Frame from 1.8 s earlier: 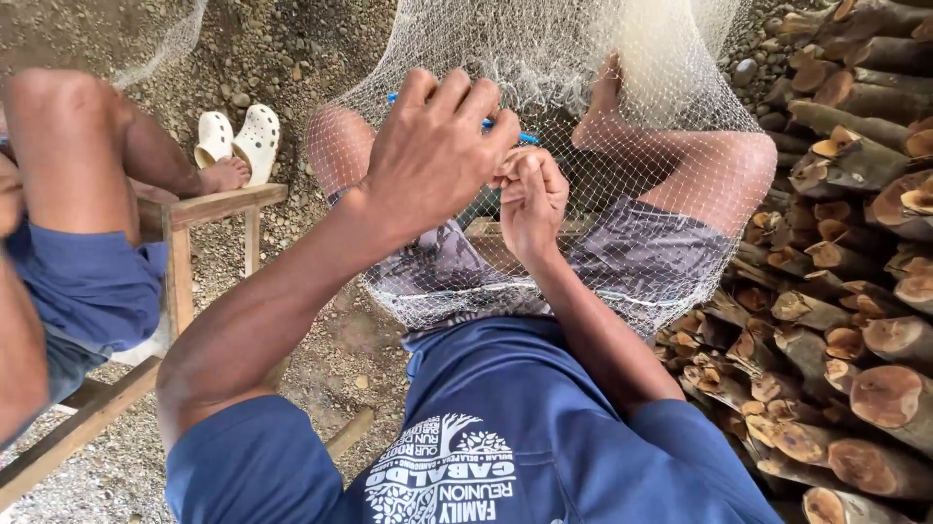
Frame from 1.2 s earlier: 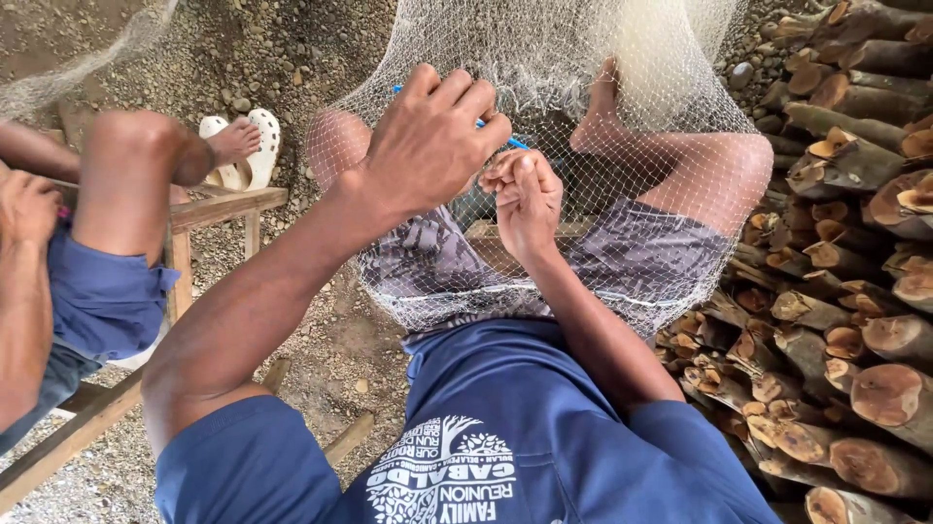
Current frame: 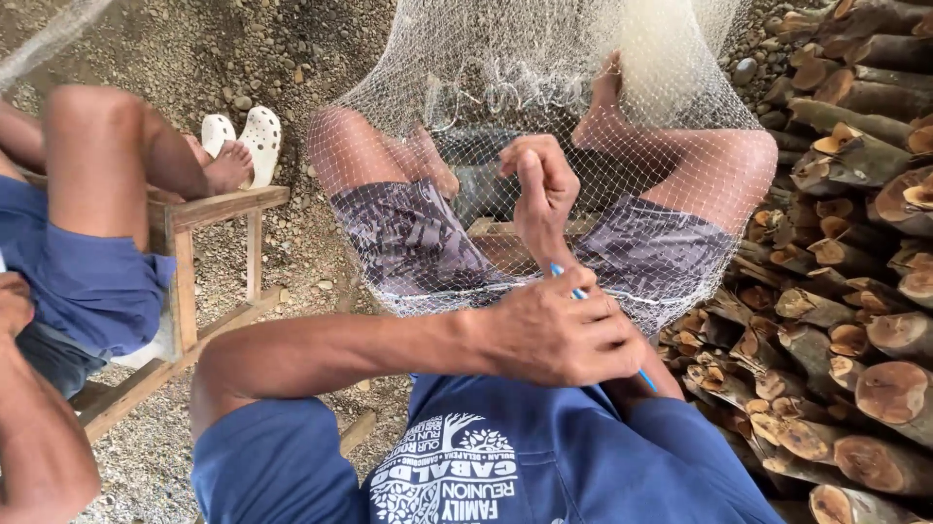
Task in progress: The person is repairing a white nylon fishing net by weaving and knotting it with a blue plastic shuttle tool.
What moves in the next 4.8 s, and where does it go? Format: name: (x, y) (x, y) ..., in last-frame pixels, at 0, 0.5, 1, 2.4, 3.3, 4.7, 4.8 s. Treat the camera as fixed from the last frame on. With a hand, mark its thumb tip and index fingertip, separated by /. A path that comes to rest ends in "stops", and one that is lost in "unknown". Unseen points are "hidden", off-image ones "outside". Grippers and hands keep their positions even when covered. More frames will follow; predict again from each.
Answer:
blue plastic netting shuttle: (602, 326) (613, 284) (608, 318) (452, 248) (510, 144) (569, 267) (580, 280)
white nylon fishing net: (547, 143) (547, 132) (544, 143) (519, 143) (523, 143) (518, 131) (517, 132)
left hand: (632, 342)/(631, 340) (623, 289)/(625, 295) (652, 337)/(652, 343) (474, 255)/(493, 241) (522, 144)/(529, 127) (589, 301)/(616, 300) (603, 316)/(628, 317)
right hand: (533, 150)/(507, 159) (579, 113)/(568, 108) (539, 170)/(532, 163) (510, 122)/(490, 140) (570, 120)/(570, 140) (559, 104)/(539, 107) (555, 109)/(532, 117)

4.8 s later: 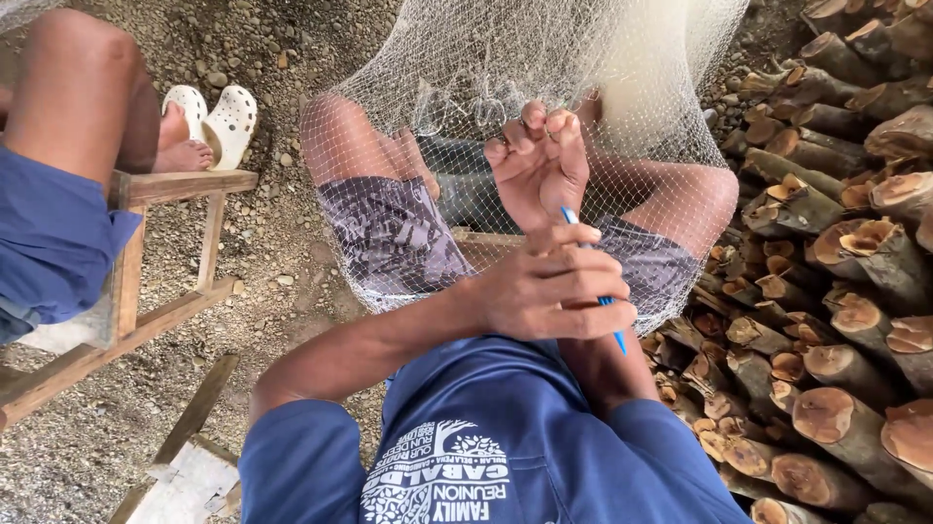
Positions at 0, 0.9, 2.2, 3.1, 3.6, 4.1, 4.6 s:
blue plastic netting shuttle: (595, 281) (478, 189) (435, 159) (428, 188) (422, 202) (423, 239) (437, 292)
white nylon fishing net: (532, 138) (528, 144) (519, 128) (511, 130) (507, 125) (513, 123) (507, 131)
left hand: (615, 316)/(638, 319) (511, 166)/(525, 150) (467, 149)/(467, 142) (451, 177)/(459, 172) (450, 188)/(460, 194) (456, 223)/(470, 228) (467, 272)/(480, 265)
right hand: (570, 122)/(549, 125) (563, 142)/(558, 152) (532, 68)/(531, 78) (517, 75)/(512, 80) (526, 97)/(520, 103) (531, 108)/(504, 119) (510, 132)/(491, 138)

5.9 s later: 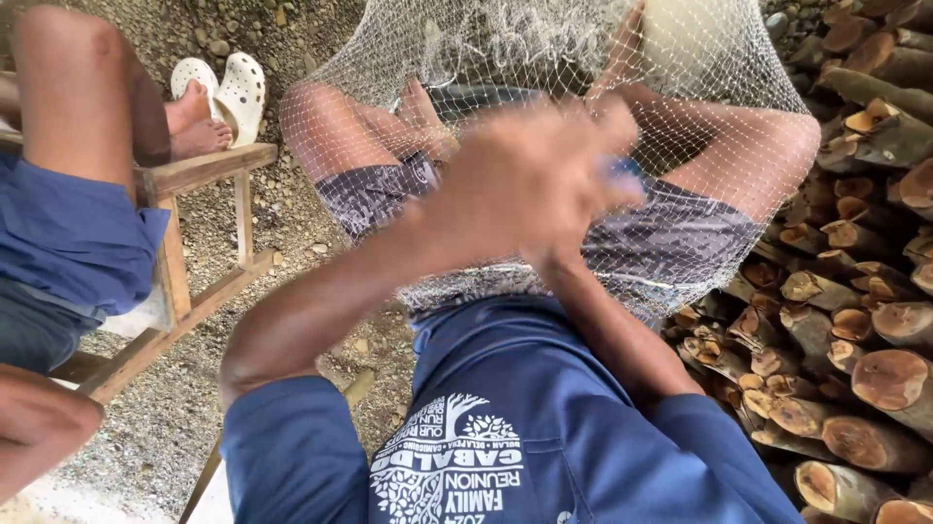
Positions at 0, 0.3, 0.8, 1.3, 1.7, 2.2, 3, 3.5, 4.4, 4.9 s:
blue plastic netting shuttle: (583, 163) (484, 155) (501, 150) (497, 161) (435, 110) (484, 145) (503, 307) (579, 369) (451, 172) (512, 160)
white nylon fishing net: (557, 128) (562, 131) (557, 130) (563, 128) (555, 129) (549, 125) (541, 133) (563, 137) (594, 146) (574, 134)
left hand: (630, 187)/(613, 145) (502, 157)/(506, 149) (530, 152)/(537, 129) (531, 160)/(542, 135) (477, 119)/(493, 103) (510, 157)/(518, 146) (521, 306)/(540, 310) (588, 381)/(623, 374) (494, 166)/(497, 163) (559, 167)/(555, 170)
right hand: (551, 173)/(538, 174) (549, 164)/(535, 171) (534, 158)/(521, 165) (528, 137)/(515, 135) (524, 124)/(519, 134) (525, 140)/(521, 148) (500, 186)/(500, 196) (524, 209)/(519, 193) (510, 184)/(502, 178) (505, 171)/(511, 197)

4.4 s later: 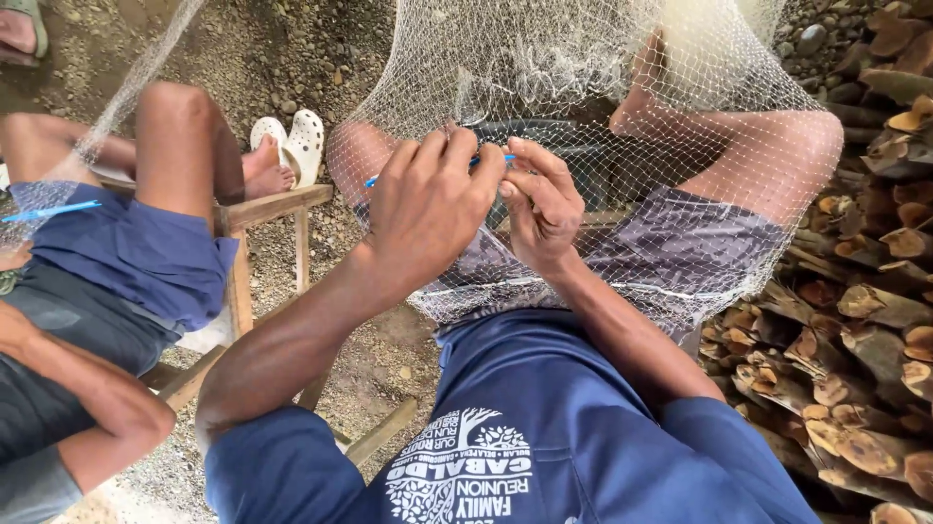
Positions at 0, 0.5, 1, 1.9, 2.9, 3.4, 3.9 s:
blue plastic netting shuttle: (442, 169) (499, 158) (647, 223) (495, 181) (485, 164) (537, 205) (530, 236)
white nylon fishing net: (580, 143) (575, 140) (549, 128) (547, 130) (550, 130) (539, 127) (538, 122)
left hand: (480, 162)/(483, 159) (542, 161)/(541, 165) (686, 249)/(686, 260) (510, 197)/(528, 183) (504, 176)/(510, 149) (565, 237)/(574, 236) (567, 261)/(576, 264)
right hand: (503, 183)/(496, 178) (512, 179)/(520, 203) (569, 112)/(559, 105) (563, 129)/(529, 143) (546, 143)/(523, 170) (537, 137)/(512, 157) (521, 137)/(504, 137)

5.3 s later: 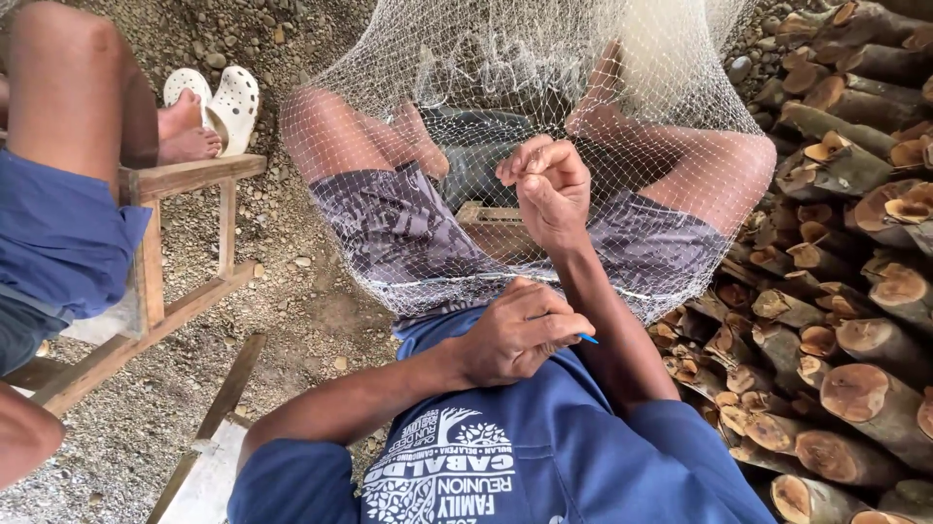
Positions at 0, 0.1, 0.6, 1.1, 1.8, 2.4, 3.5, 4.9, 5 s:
blue plastic netting shuttle: (557, 323) (551, 322) (560, 319) (487, 129) (494, 150) (506, 142) (497, 140) (495, 167) (467, 182)
white nylon fishing net: (539, 138) (539, 139) (539, 145) (545, 145) (548, 139) (554, 130) (558, 130) (574, 137) (571, 141)
left hand: (578, 338)/(592, 328) (570, 340)/(588, 330) (597, 344)/(606, 338) (542, 142)/(542, 138) (524, 158)/(538, 149) (548, 166)/(593, 153) (529, 146)/(542, 140) (477, 191)/(497, 168) (452, 184)/(478, 147)
right hand: (526, 177)/(534, 172) (522, 182)/(530, 177) (531, 190)/(534, 180) (544, 180)/(539, 188) (538, 166)/(534, 171) (534, 156)/(525, 162) (518, 148)/(511, 154) (516, 136)/(508, 139) (520, 145)/(514, 152)

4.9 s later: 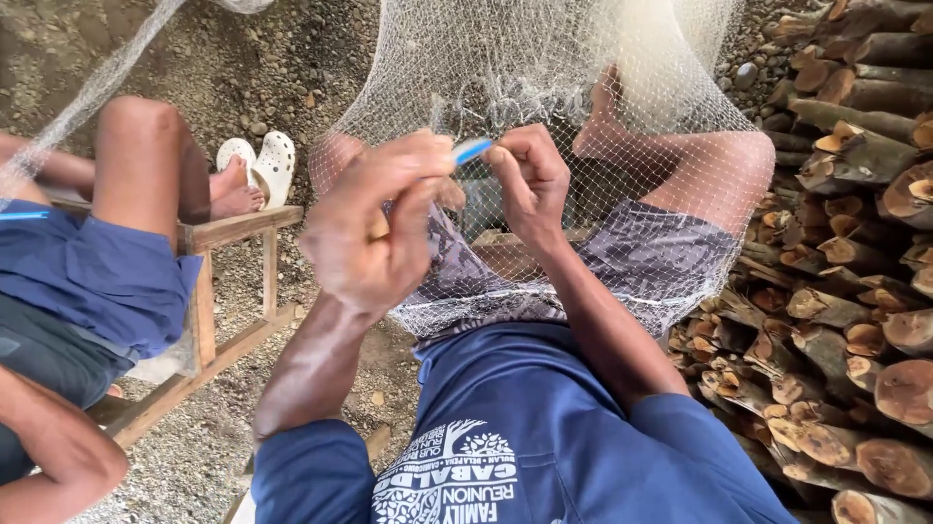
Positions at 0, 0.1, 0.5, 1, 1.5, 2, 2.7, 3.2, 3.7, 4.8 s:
blue plastic netting shuttle: (445, 160) (419, 174) (517, 320) (357, 126) (492, 146) (503, 154) (429, 153) (460, 254) (378, 235) (375, 292)
white nylon fishing net: (551, 143) (547, 146) (533, 149) (522, 149) (512, 149) (494, 153) (505, 150) (517, 142) (519, 144) (535, 161)
left hand: (430, 181)/(449, 161) (404, 175)/(427, 144) (552, 404)/(576, 396) (281, 100)/(303, 90) (453, 162)/(468, 148) (519, 169)/(511, 165) (426, 143)/(406, 119) (459, 257)/(460, 220) (376, 242)/(389, 221) (376, 309)/(389, 295)
right hand: (497, 148)/(490, 152) (500, 155)/(496, 162) (497, 178)/(492, 182) (501, 170)/(502, 178) (495, 158)/(490, 169) (519, 125)/(518, 135) (518, 115)/(521, 130) (541, 106)/(544, 117) (532, 130)/(529, 135) (513, 129)/(521, 128)

